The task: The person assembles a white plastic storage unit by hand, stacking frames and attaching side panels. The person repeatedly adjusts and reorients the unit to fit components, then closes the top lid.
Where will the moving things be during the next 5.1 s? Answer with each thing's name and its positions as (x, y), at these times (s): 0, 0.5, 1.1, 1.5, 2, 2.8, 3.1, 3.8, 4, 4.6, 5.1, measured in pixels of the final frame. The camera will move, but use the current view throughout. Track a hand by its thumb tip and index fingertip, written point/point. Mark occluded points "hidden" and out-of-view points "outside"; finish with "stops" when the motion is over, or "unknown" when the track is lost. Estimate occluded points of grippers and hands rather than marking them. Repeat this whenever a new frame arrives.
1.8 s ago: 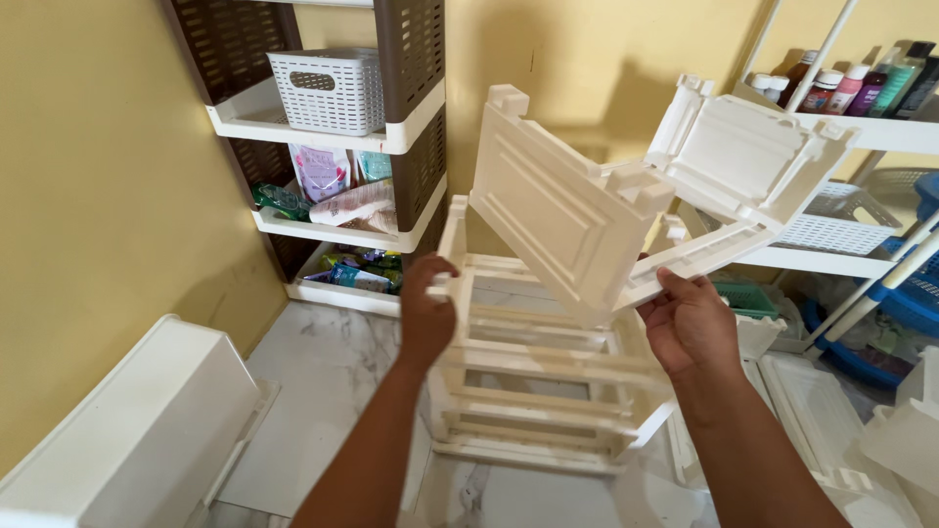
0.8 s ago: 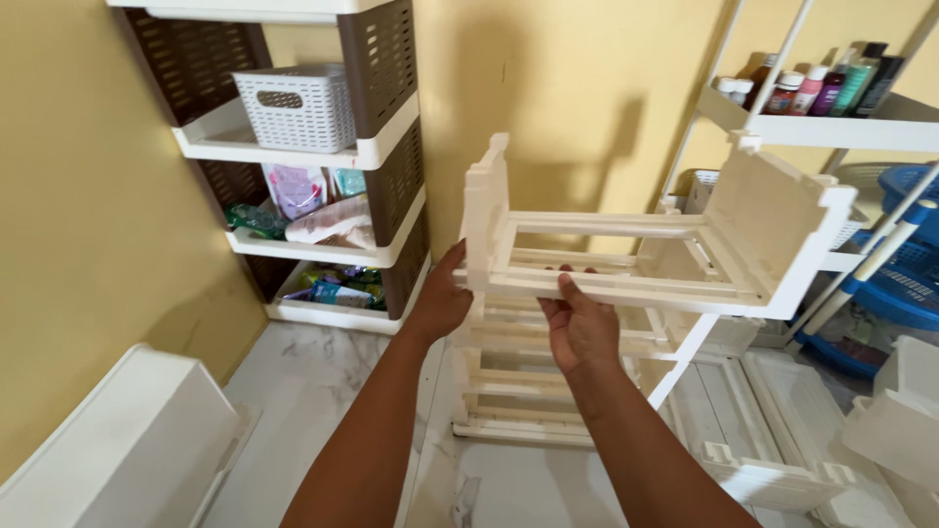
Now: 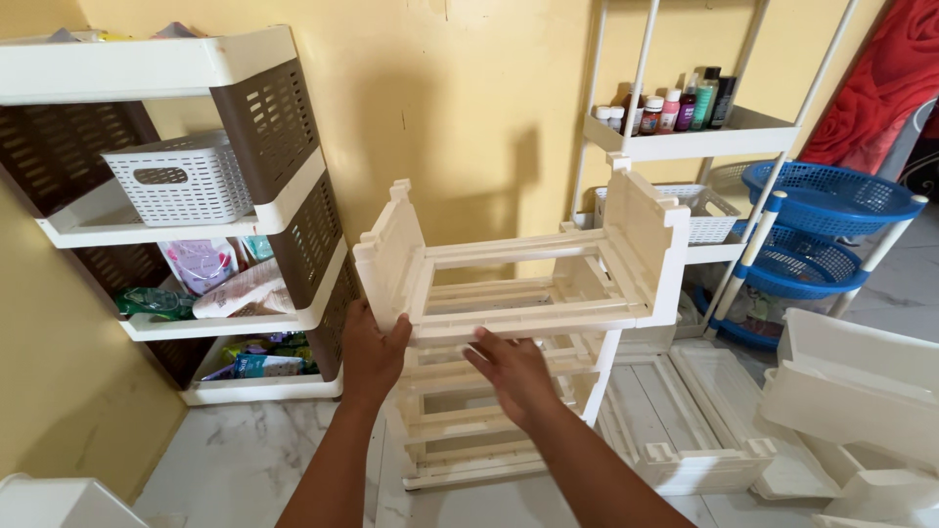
white plastic frame tier with two side panels: (528, 271) (531, 276) (529, 258) (493, 244) (487, 250) (488, 264) (487, 264) (464, 263) (448, 258) (480, 239) (496, 254)
white plastic stacked storage unit on wheels: (502, 393) (502, 393) (502, 393) (502, 393) (502, 393) (502, 393) (502, 393) (455, 390) (451, 385) (484, 395) (484, 388)
left hand: (405, 317)/(394, 302) (406, 320)/(396, 305) (418, 321)/(373, 257) (375, 279)/(352, 236) (359, 294)/(350, 265) (354, 309)/(344, 282) (355, 311)/(346, 284) (349, 297)/(314, 285) (426, 364)/(380, 328) (408, 370)/(400, 344) (438, 372)/(395, 320)
right hand: (487, 334)/(496, 321) (655, 307)/(670, 279) (646, 282)/(644, 257) (602, 260)/(602, 248) (595, 278)/(598, 262) (602, 293)/(605, 287) (602, 295)/(603, 281) (565, 398)/(586, 338) (584, 348)/(596, 307) (553, 367)/(555, 342) (499, 403)/(486, 391)

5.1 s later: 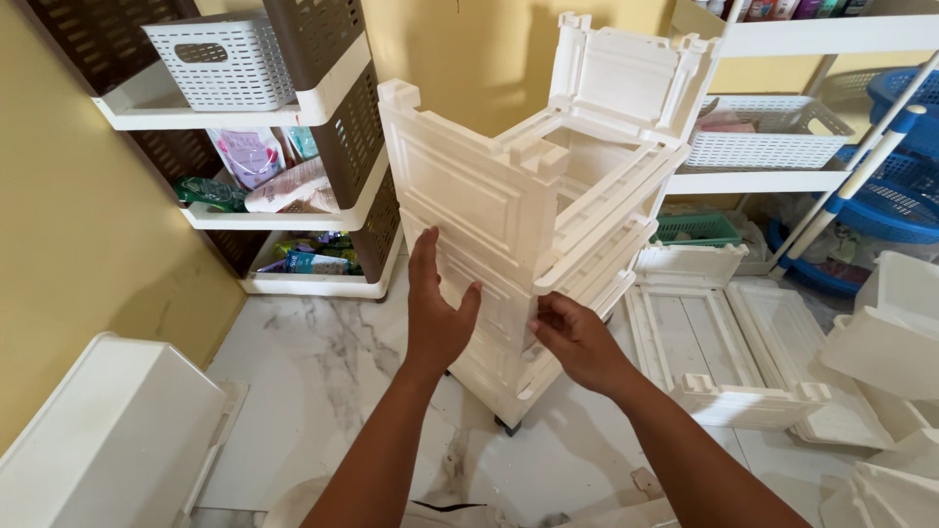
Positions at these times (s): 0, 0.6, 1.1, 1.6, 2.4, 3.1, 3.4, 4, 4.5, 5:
white plastic frame tier with two side panels: (550, 161) (542, 156) (516, 136) (523, 138) (519, 134) (523, 137) (521, 138) (516, 134) (519, 137) (508, 137)
white plastic stacked storage unit on wheels: (521, 308) (516, 316) (505, 318) (515, 324) (518, 318) (517, 318) (520, 320) (517, 317) (514, 320) (504, 322)
left hand: (473, 286)/(431, 227) (418, 231)/(406, 195) (445, 261)/(424, 221) (452, 230)/(451, 203) (450, 233)/(451, 207) (514, 33)/outside (404, 13)/(417, 0) (464, 160)/(471, 131) (462, 155)/(470, 96) (513, 182)/(552, 133)
right hand: (535, 323)/(522, 310) (516, 322)/(531, 278) (594, 269)/(614, 239) (628, 199)/(622, 186) (625, 206)/(616, 191) (621, 208)/(613, 194) (620, 210)/(614, 196) (618, 209)/(613, 194) (608, 214)/(604, 203) (607, 253)/(620, 177)

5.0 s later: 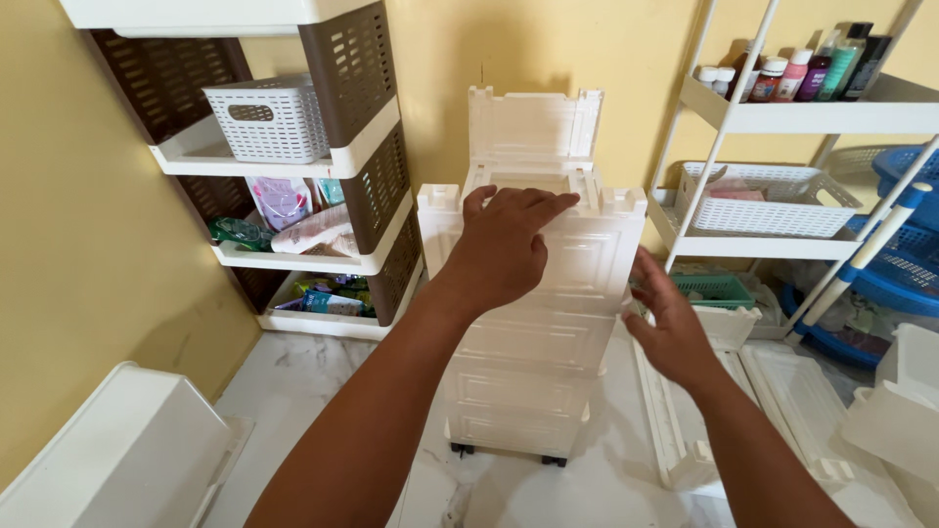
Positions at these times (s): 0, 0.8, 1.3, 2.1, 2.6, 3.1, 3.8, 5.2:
white plastic frame tier with two side panels: (531, 202) (534, 202) (535, 204) (533, 203) (537, 204) (526, 211) (528, 216) (579, 225)
white plastic stacked storage unit on wheels: (519, 374) (522, 368) (522, 371) (522, 371) (524, 376) (523, 371) (505, 356) (545, 356)
left hand: (533, 242)/(572, 200) (529, 249)/(574, 203) (531, 253)/(579, 210) (521, 197)/(505, 198) (506, 179)/(475, 124) (538, 262)/(516, 200) (417, 201)/(390, 173) (452, 194)/(475, 191)
right hand: (622, 312)/(634, 241) (695, 214)/(681, 97) (640, 235)/(629, 148) (623, 259)/(602, 178) (622, 247)/(649, 172) (647, 272)/(700, 239) (587, 315)/(668, 245) (524, 313)/(539, 270)

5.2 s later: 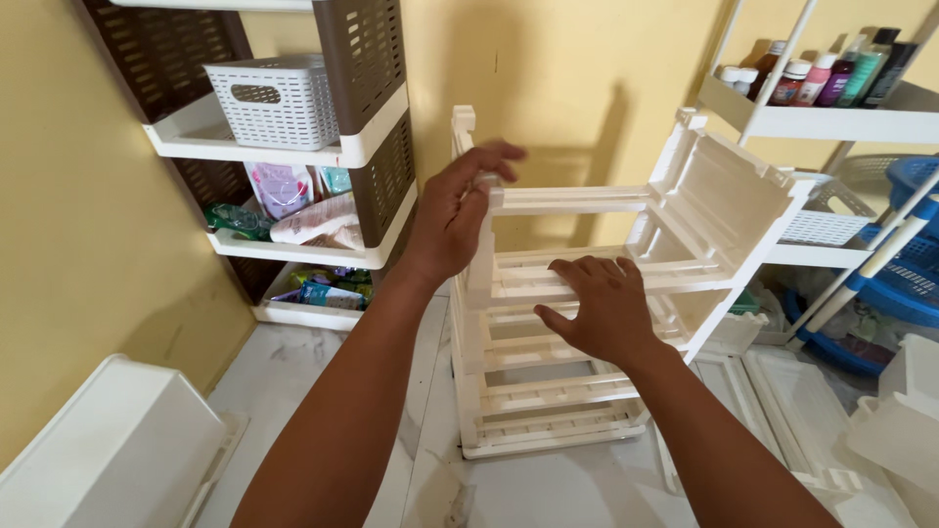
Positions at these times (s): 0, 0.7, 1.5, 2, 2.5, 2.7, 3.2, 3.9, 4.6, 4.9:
white plastic frame tier with two side panels: (609, 223) (604, 228) (601, 228) (607, 231) (611, 225) (610, 228) (608, 230) (605, 227) (584, 227) (572, 225)
white plastic stacked storage unit on wheels: (569, 359) (567, 363) (564, 365) (567, 367) (563, 361) (560, 364) (562, 365) (566, 366) (553, 360) (549, 358)
left hand: (480, 187)/(505, 184) (471, 194)/(494, 201) (468, 201)/(489, 211) (471, 203)/(488, 214) (494, 227)/(442, 132) (503, 216)/(415, 135) (482, 229)/(425, 131) (476, 229)/(466, 137) (437, 221)/(439, 130) (435, 218)/(437, 129)
right hand: (542, 312)/(557, 268) (559, 302)/(564, 280) (538, 318)/(534, 253) (527, 336)/(496, 262) (526, 220)/(484, 99) (502, 247)/(447, 154) (557, 254)/(541, 154) (572, 323)/(555, 241) (763, 188)/(805, 133) (739, 180)/(776, 134)

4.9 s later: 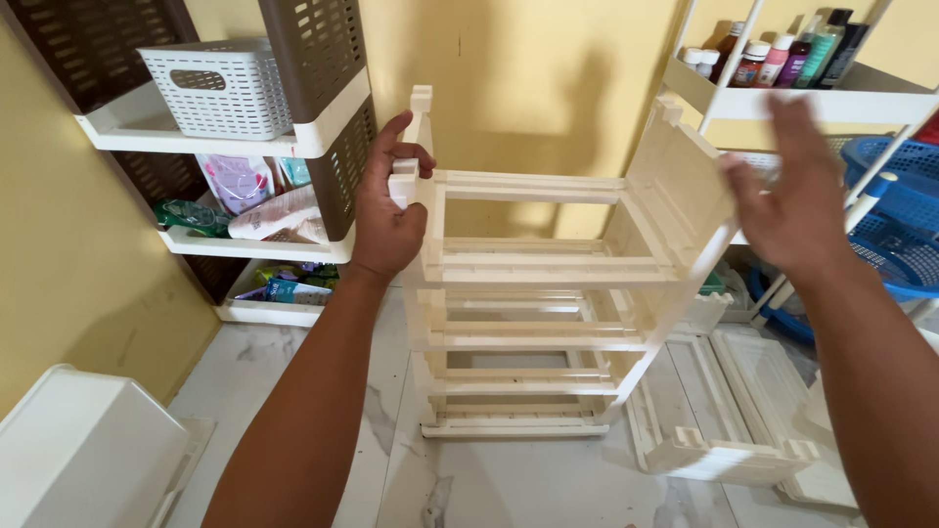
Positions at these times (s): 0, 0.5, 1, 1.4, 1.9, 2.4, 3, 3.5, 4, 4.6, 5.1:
white plastic frame tier with two side panels: (550, 211) (554, 207) (579, 214) (551, 213) (527, 184) (535, 181) (533, 180) (527, 185) (525, 179) (529, 180) (533, 173)
white plastic stacked storage unit on wheels: (528, 348) (530, 345) (543, 353) (516, 357) (486, 351) (520, 353) (520, 348) (513, 351) (513, 350) (514, 348) (519, 344)
left hand: (409, 206)/(408, 112) (413, 206)/(413, 113) (439, 218)/(443, 133) (489, 242)/(475, 163) (419, 159)/(421, 128) (485, 188)/(483, 179) (483, 199)/(486, 192) (483, 202)/(485, 193) (484, 202)/(486, 201) (488, 206)/(493, 198) (490, 208)/(493, 204)
right hand: (715, 164)/(751, 117) (728, 171)/(777, 104) (557, 290)/(591, 219) (465, 329)/(486, 271) (545, 290)/(542, 276) (617, 256)/(617, 234) (563, 230)/(556, 130) (558, 253)/(527, 158) (486, 226)/(469, 146) (382, 160)/(410, 61) (413, 151)/(458, 60)

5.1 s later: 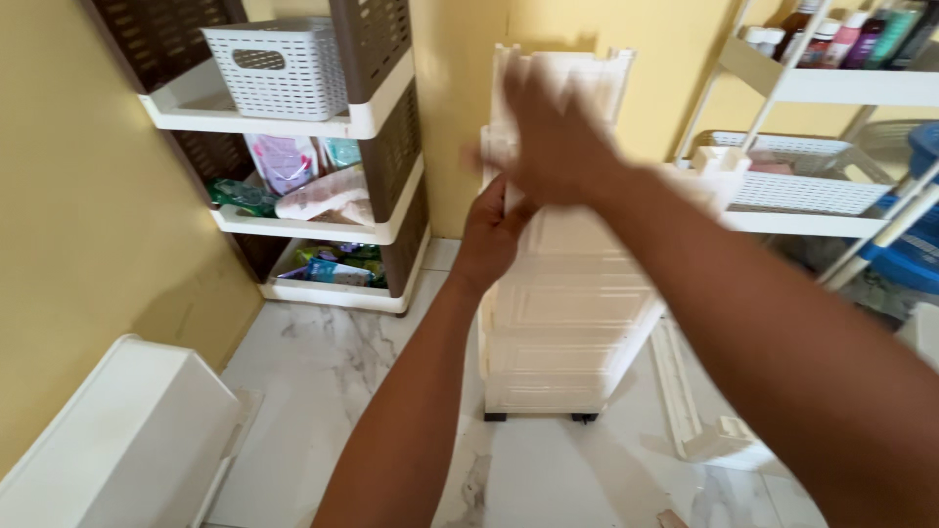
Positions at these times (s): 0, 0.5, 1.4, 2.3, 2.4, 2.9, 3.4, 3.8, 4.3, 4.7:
white plastic frame tier with two side panels: (580, 164) (577, 177) (589, 179) (605, 187) (603, 185) (609, 197) (600, 199) stops
white plastic stacked storage unit on wheels: (560, 334) (563, 346) (574, 350) (569, 319) (569, 319) (574, 325) (570, 323) (573, 324) (571, 319) (564, 319)
left hand: (535, 199)/(538, 196) (538, 199)/(533, 191) (536, 202)/(534, 190) (480, 180)/(438, 148) (484, 173)/(447, 136) (470, 136)/(484, 141) stops
right hand: (466, 142)/(510, 51) (643, 221)/(675, 111) (664, 215)/(727, 137) (689, 242)/(738, 208) (702, 246)/(744, 206) (753, 193)/(776, 156) (748, 195)/(770, 156) (749, 186)/(784, 143) (580, 287)/(603, 242) (575, 287)/(600, 242)

